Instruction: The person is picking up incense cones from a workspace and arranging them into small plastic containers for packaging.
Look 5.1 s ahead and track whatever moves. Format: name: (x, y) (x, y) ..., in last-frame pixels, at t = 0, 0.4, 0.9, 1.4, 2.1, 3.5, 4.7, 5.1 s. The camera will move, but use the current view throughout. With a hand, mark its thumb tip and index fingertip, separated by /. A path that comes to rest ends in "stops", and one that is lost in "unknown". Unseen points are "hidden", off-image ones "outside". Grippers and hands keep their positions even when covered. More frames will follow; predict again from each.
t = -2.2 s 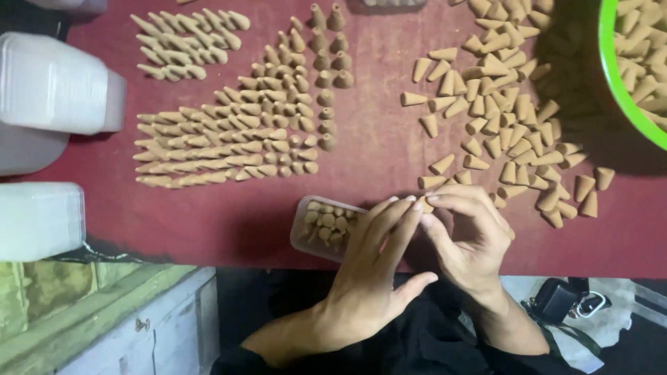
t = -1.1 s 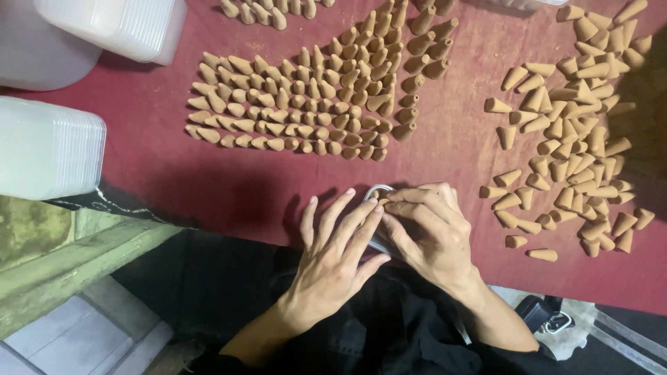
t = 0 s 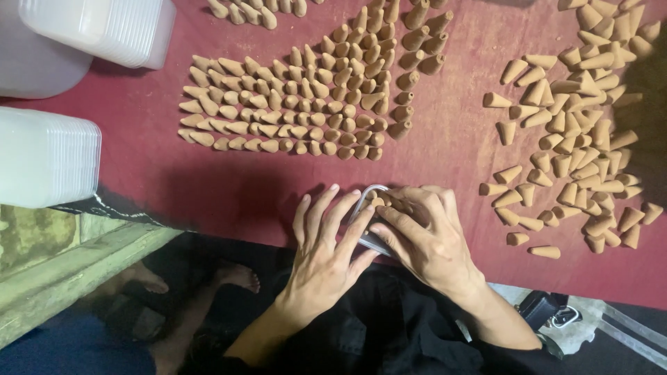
tan incense cone: hidden hidden hidden hidden hidden (581, 227) (375, 226) (376, 224)
left hand: (382, 248)/(374, 206) (384, 253)/(374, 211) (498, 279)/(489, 242) (633, 245)/(603, 197) (579, 178)/(584, 157) (572, 233)/(574, 222) (370, 229)/(374, 224) (373, 227)/(375, 222)
right hand: (374, 229)/(381, 206) (380, 234)/(393, 208) (513, 211)/(539, 200) (580, 200)/(600, 193) (565, 182)/(579, 168) (537, 231)/(564, 223) (375, 235)/(383, 219) (376, 238)/(385, 214)

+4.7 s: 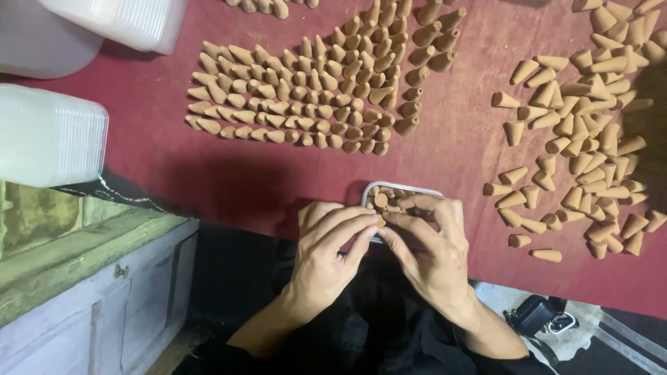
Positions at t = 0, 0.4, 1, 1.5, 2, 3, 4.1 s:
left hand: (374, 224)/(378, 219) (377, 222)/(379, 217) (380, 229)/(376, 217) (385, 232)/(373, 209) (388, 247)/(368, 186) (410, 257)/(389, 216) (423, 257)/(418, 219)
right hand: (379, 230)/(388, 215) (380, 233)/(390, 210) (378, 241)/(387, 216) (395, 243)/(414, 212) (405, 259)/(435, 194) (401, 255)/(422, 225) (412, 255)/(440, 229)

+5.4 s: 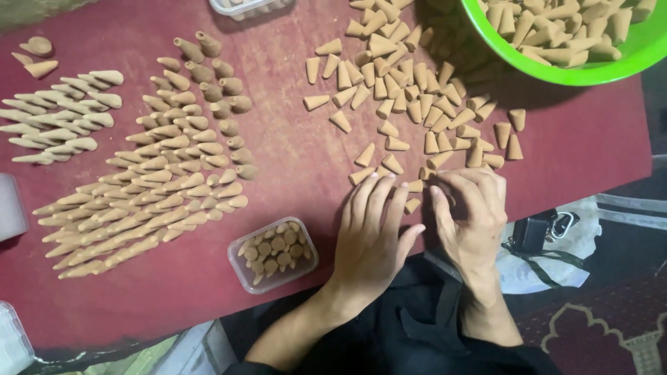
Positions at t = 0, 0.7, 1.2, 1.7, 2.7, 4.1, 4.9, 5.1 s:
left hand: (422, 224)/(405, 184) (409, 249)/(397, 237) (276, 279)/(248, 276) (287, 285)/(212, 263) outside outside outside outside
right hand: (433, 184)/(439, 171) (422, 183)/(430, 168) (382, 193)/(393, 189) (303, 284)/(296, 243) outside outside outside outside

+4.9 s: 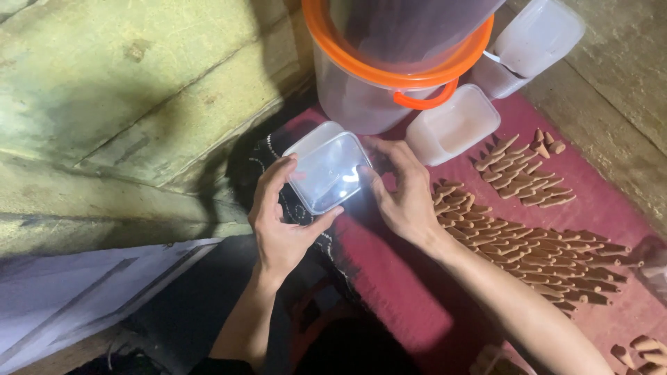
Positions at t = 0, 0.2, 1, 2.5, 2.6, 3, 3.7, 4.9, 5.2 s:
clear plastic container of incense cones: (498, 365) (498, 365) (498, 365) (498, 365) (498, 365) (498, 365) (498, 365) outside outside
clear plastic lid: (329, 173) (355, 204) outside outside outside outside outside stops
left hand: (342, 206)/(292, 162) (357, 239)/(314, 188) outside/(499, 347) outside/(533, 346) outside/(541, 347) outside/(538, 341) outside/(545, 352) outside/(555, 363) outside
right hand: (359, 170)/(363, 138) (384, 207)/(399, 155) outside outside outside outside outside outside/(549, 369) outside

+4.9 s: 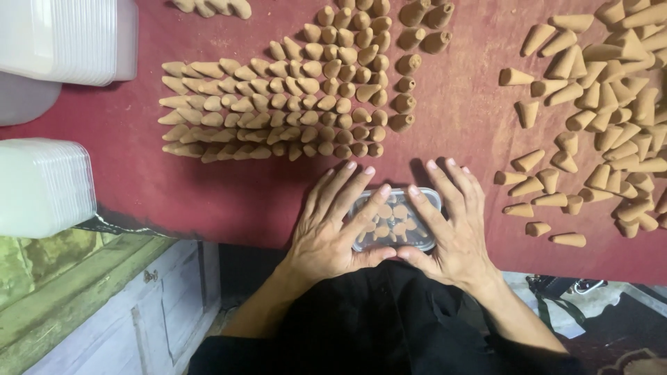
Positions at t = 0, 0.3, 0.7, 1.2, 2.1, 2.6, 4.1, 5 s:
clear plastic container of incense cones: (394, 220) (397, 221) (396, 220) (395, 221) (394, 224) (384, 217) (409, 225) outside
clear plastic lid: (394, 219) (397, 220) (396, 220) (395, 220) (397, 226) (387, 220) (412, 226) outside
left hand: (400, 253)/(393, 189) (399, 272)/(396, 210) (393, 270)/(389, 196) (395, 263)/(398, 219) (369, 235)/(378, 227) (353, 229)/(344, 226) (388, 251)/(372, 209) (515, 64)/outside
right hand: (394, 254)/(408, 189) (416, 262)/(424, 194) (415, 250)/(425, 190) (402, 249)/(398, 214) (405, 245)/(404, 218) (402, 273)/(415, 248) (428, 244)/(447, 217) (606, 64)/outside

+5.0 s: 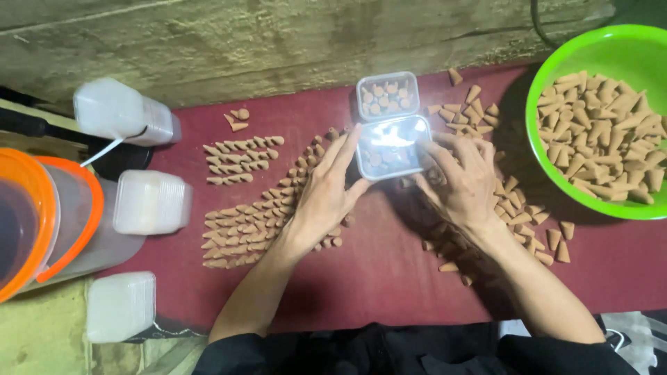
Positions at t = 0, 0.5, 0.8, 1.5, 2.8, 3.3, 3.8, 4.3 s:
clear plastic container of incense cones: (394, 149) (393, 92) (393, 85) stops
clear plastic lid: (394, 147) (393, 89) (393, 83) stops
left hand: (372, 179)/(361, 126) (373, 121)/(367, 69) (371, 112)/(365, 62) (366, 141)/(348, 83) (205, 287)/(197, 285) (146, 226)/(80, 235) (168, 216)/(124, 218) (163, 220)/(116, 225)
right hand: (417, 170)/(423, 141) (411, 119)/(417, 86) (408, 108)/(417, 80) (406, 126)/(423, 88) (236, 303)/(227, 283) (142, 196)/(131, 174) (151, 179)/(153, 163) (155, 177)/(155, 163)

